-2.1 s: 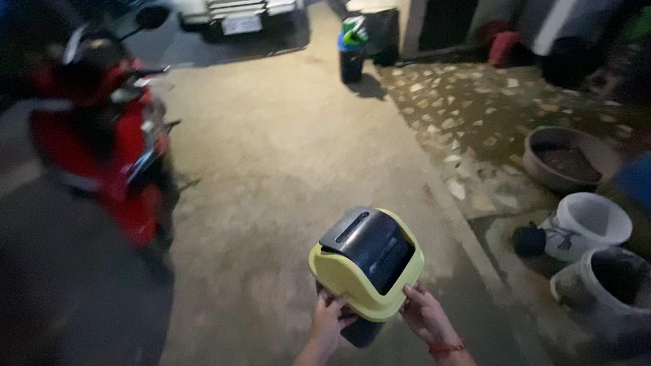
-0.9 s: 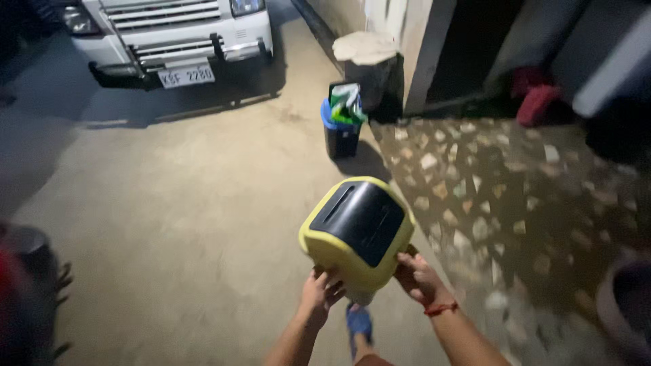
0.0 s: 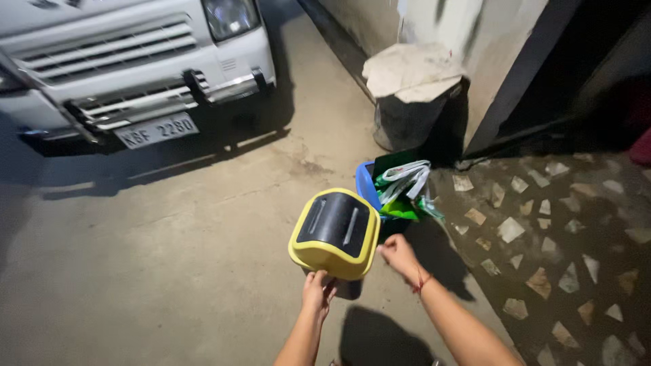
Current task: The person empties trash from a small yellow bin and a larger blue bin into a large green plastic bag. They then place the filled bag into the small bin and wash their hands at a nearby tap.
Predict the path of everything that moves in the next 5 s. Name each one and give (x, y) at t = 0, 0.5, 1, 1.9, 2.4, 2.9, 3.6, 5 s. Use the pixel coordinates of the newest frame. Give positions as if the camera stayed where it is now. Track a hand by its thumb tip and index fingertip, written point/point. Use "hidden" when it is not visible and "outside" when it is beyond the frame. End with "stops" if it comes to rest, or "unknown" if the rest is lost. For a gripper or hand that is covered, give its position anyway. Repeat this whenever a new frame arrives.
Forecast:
small black trash bin: (347, 286) hidden hidden (334, 188) stops
yellow bin lid with black swing flap: (335, 232) (313, 199) (307, 185) (319, 181) stops
green plastic rice bag: (405, 189) (395, 153) (383, 151) (372, 214) (389, 217) (363, 219) (361, 229) (377, 234)
left hand: (324, 272)/(324, 273) (307, 232)/(306, 236) (297, 216)/(296, 218) (371, 220)/(369, 215) (349, 198)/(345, 197) (336, 201)/(334, 198) (321, 226)/(319, 226) (372, 229)/(367, 232)
right hand: (378, 247)/(385, 243) (402, 143)/(400, 126) (407, 126)/(412, 121) (373, 183)/(378, 187) (409, 209)/(400, 188) (352, 242)/(360, 223) (383, 206)/(386, 208) (381, 216)/(382, 218)

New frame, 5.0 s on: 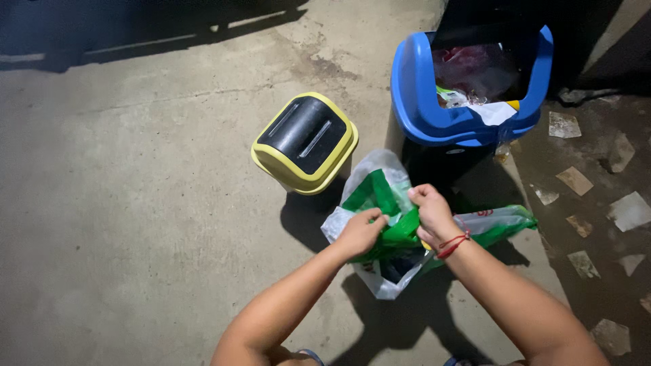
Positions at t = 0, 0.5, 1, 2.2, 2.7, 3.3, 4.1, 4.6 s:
green plastic rice bag: (397, 229) (354, 250) (242, 246) (202, 269) (48, 228) (119, 209) (247, 189) (250, 185)
left hand: (390, 215)/(383, 214) (359, 246)/(353, 247) (209, 249)/(207, 235) (137, 213)/(141, 215) (43, 222)/(33, 217) (134, 214)/(139, 198) (178, 215)/(158, 206) (224, 193)/(223, 195)
right hand: (411, 189)/(411, 192) (368, 204)/(367, 209) (280, 243)/(275, 236) (203, 208)/(215, 192) (155, 249)/(183, 224) (246, 175)/(249, 180) (304, 162)/(296, 170) (279, 194)/(304, 174)

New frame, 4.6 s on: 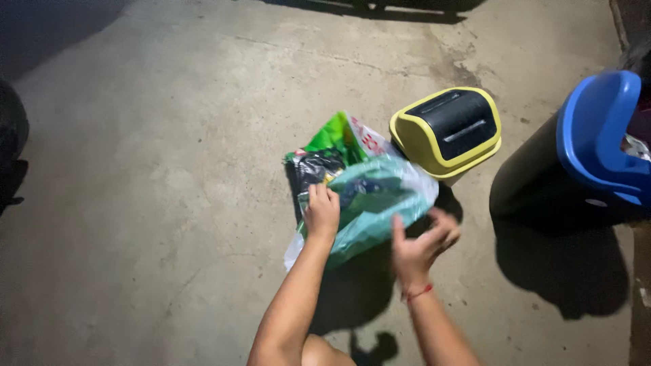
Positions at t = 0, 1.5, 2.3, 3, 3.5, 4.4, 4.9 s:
small black trash bin: (432, 175) (432, 175) (432, 175) (432, 175) (432, 175) (420, 166) (440, 158)
yellow bin lid with black swing flap: (447, 130) (447, 130) (419, 126) (422, 124) (475, 189) (442, 278) (442, 278)
green plastic rice bag: (356, 193) (350, 211) (319, 221) (302, 209) (302, 203) (291, 168) (280, 205)
left hand: (330, 191)/(327, 192) (351, 212)/(361, 186) (306, 200)/(314, 193) (286, 202)/(299, 193) (296, 205)/(297, 186) (304, 178)/(308, 157) (319, 203)/(317, 185)
right hand: (395, 220)/(432, 212) (403, 194)/(400, 196) (430, 151)/(427, 165) (443, 159)/(451, 164) (478, 223)/(480, 230) (445, 181)/(445, 186) (469, 186)/(473, 192)

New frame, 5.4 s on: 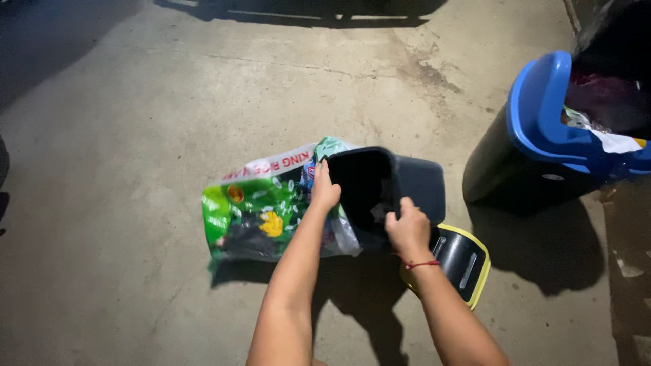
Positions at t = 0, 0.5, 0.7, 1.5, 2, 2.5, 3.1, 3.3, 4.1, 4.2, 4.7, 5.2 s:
small black trash bin: (387, 193) (400, 187) (387, 197) (379, 145) (265, 108) (301, 122) (338, 146) (326, 135) (280, 181) (264, 174) (236, 135) (260, 142)
green plastic rice bag: (277, 208) (280, 168) (272, 171) (235, 127) (317, 195) (318, 215) (278, 154) (273, 149) (307, 239) (308, 238) (289, 233) (283, 226)
left hand: (333, 188)/(322, 160) (379, 196)/(381, 170) (370, 187)/(359, 165) (299, 141)/(294, 107) (248, 179)/(235, 155) (250, 185)/(237, 163) (281, 194)/(282, 169) (288, 196)/(289, 171) (265, 228)/(267, 231) (267, 223)/(266, 222) (227, 197)/(229, 188) (226, 198)/(231, 194)
right hand: (391, 211)/(402, 207) (384, 193)/(389, 192) (360, 210)/(358, 198) (346, 206)/(344, 191) (323, 132)/(347, 75) (324, 152)/(371, 97) (301, 212)/(360, 174) (302, 202)/(325, 163) (336, 167)/(343, 142) (315, 187)/(330, 136) (282, 176)/(298, 103) (308, 176)/(342, 120)

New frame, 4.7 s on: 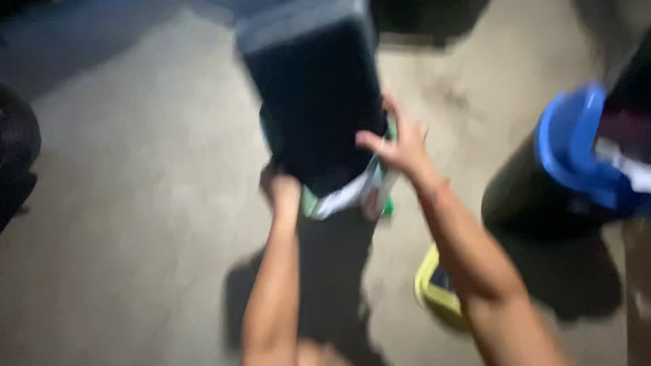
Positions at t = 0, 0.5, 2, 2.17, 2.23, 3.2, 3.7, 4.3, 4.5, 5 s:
small black trash bin: (317, 97) (345, 102) (381, 115) (408, 107) (422, 99) (470, 108) (447, 129) (512, 86) (504, 95) (497, 106)
green plastic rice bag: (341, 198) (336, 193) (330, 177) (348, 168) (356, 166) (388, 115) stops
pink wrapper: hidden hidden (403, 124) (433, 122) (440, 117) (404, 120) (400, 116) (432, 206) (432, 274) (380, 213)
left hand: (281, 164)/(284, 156) (280, 164)/(284, 162) (300, 176)/(289, 162) (320, 168)/(310, 152) (324, 164)/(313, 148) (422, 127)/(417, 120) (416, 129)/(414, 124) (399, 201)/(400, 187) (409, 259)/(408, 253) (367, 203)/(368, 197)
right hand: (351, 140)/(380, 76) (366, 151)/(407, 104) (404, 139)/(422, 147) (450, 131)/(461, 136) (470, 130)/(480, 135) (499, 156)/(504, 152) (484, 160)/(488, 152) (552, 122)/(559, 133) (543, 124)/(554, 134) (542, 137)/(549, 146)

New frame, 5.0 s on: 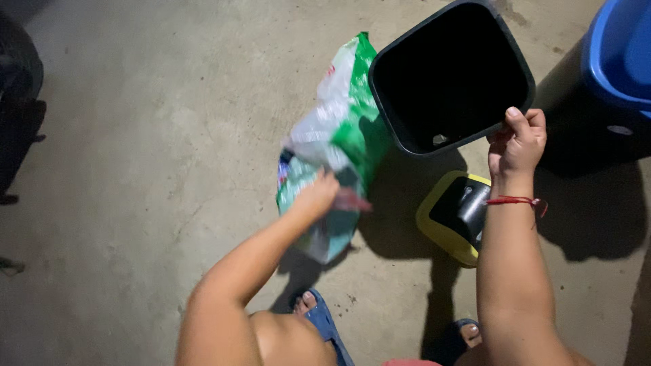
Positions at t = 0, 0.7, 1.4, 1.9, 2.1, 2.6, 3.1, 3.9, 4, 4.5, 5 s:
small black trash bin: (452, 79) (429, 78) (419, 98) (431, 121) (423, 136) (480, 107) (506, 125) stops
yellow bin lid with black swing flap: (455, 216) (455, 216) (455, 216) (455, 216) (455, 216) (455, 216) (455, 216) (476, 243) (477, 245) outside (491, 112)
pink wrapper: (348, 200) (286, 167) (312, 149) stops
small red scrap: hidden hidden hidden hidden hidden (324, 145) (311, 186) stops
left hand: (332, 192)/(333, 185) (280, 158)/(274, 162) (398, 139)/(397, 130) (425, 151)/(422, 146) (425, 151)/(421, 147) (315, 145)/(310, 145) (362, 171)/(360, 169) (469, 266)/(455, 250) (482, 277)/(468, 255) (558, 243)/(523, 193) (427, 117)/(409, 98)
right hand: (513, 109)/(521, 118) (503, 118)/(515, 125) (478, 134)/(488, 134) (463, 147)/(468, 146) (460, 151)/(466, 150) (509, 155)/(515, 162) (541, 191)/(533, 205) (492, 239)/(492, 252) (493, 235)/(499, 248) outside (506, 90)/(534, 94)

